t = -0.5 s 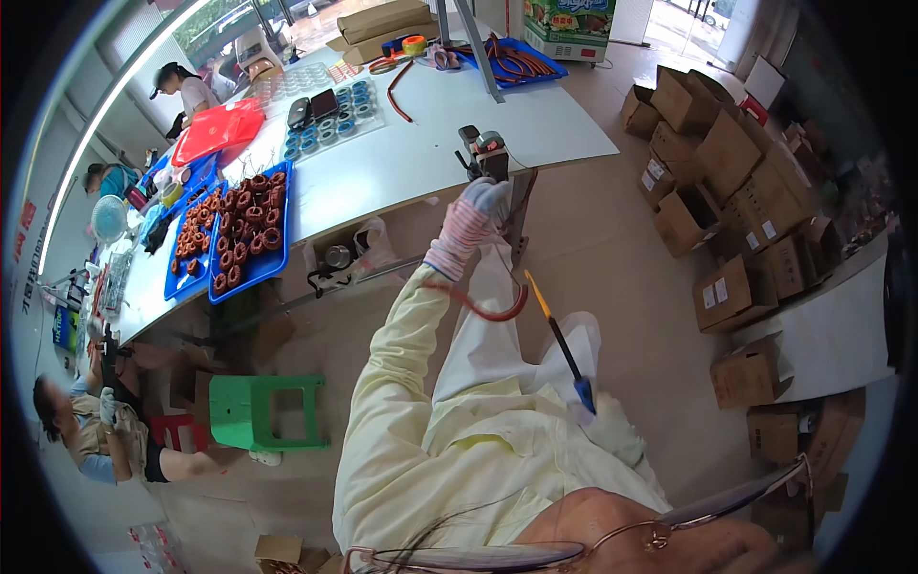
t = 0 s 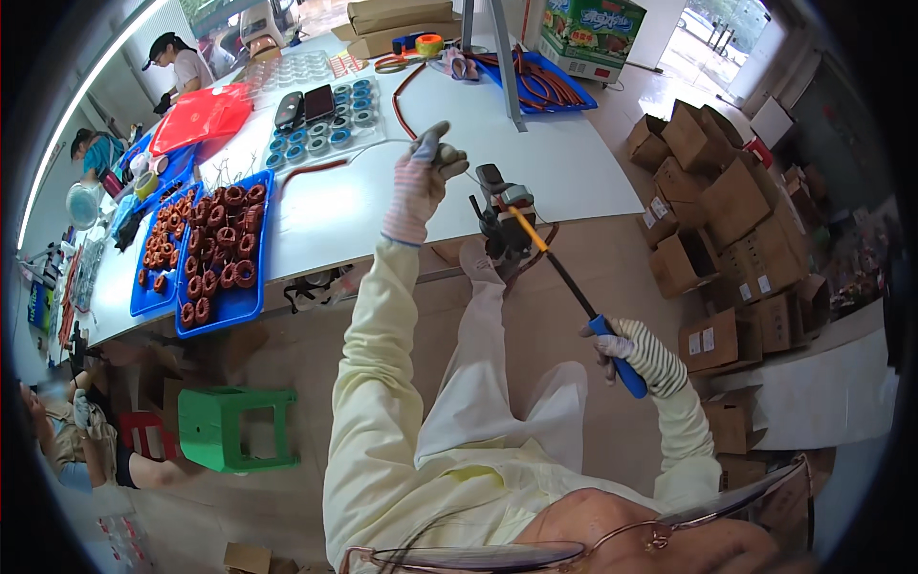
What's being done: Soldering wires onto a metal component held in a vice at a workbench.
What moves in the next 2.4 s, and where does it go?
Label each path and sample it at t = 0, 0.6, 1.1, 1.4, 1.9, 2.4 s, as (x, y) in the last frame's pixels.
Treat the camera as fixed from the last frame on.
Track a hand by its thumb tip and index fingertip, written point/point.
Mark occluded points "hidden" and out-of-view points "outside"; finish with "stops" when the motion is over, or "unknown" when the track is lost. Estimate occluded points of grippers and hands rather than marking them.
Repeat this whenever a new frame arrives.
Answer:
blue-handled hook tool with orange tip: (571, 284) (563, 265) (558, 322) (558, 388) (567, 254) (567, 343)
reddish copper wire strand: (330, 164) (421, 112) (465, 168) (497, 353) (426, 97) (482, 188)
left hand: (431, 135)/(446, 130) (486, 130)/(503, 138) (472, 155)/(467, 156) (509, 256)/(534, 231) (473, 141)/(484, 132) (477, 178)/(476, 163)
right hand: (600, 338)/(586, 334) (596, 300)/(579, 303) (567, 386)/(570, 387) (562, 449)/(572, 444) (585, 296)/(592, 297) (572, 407)/(575, 411)

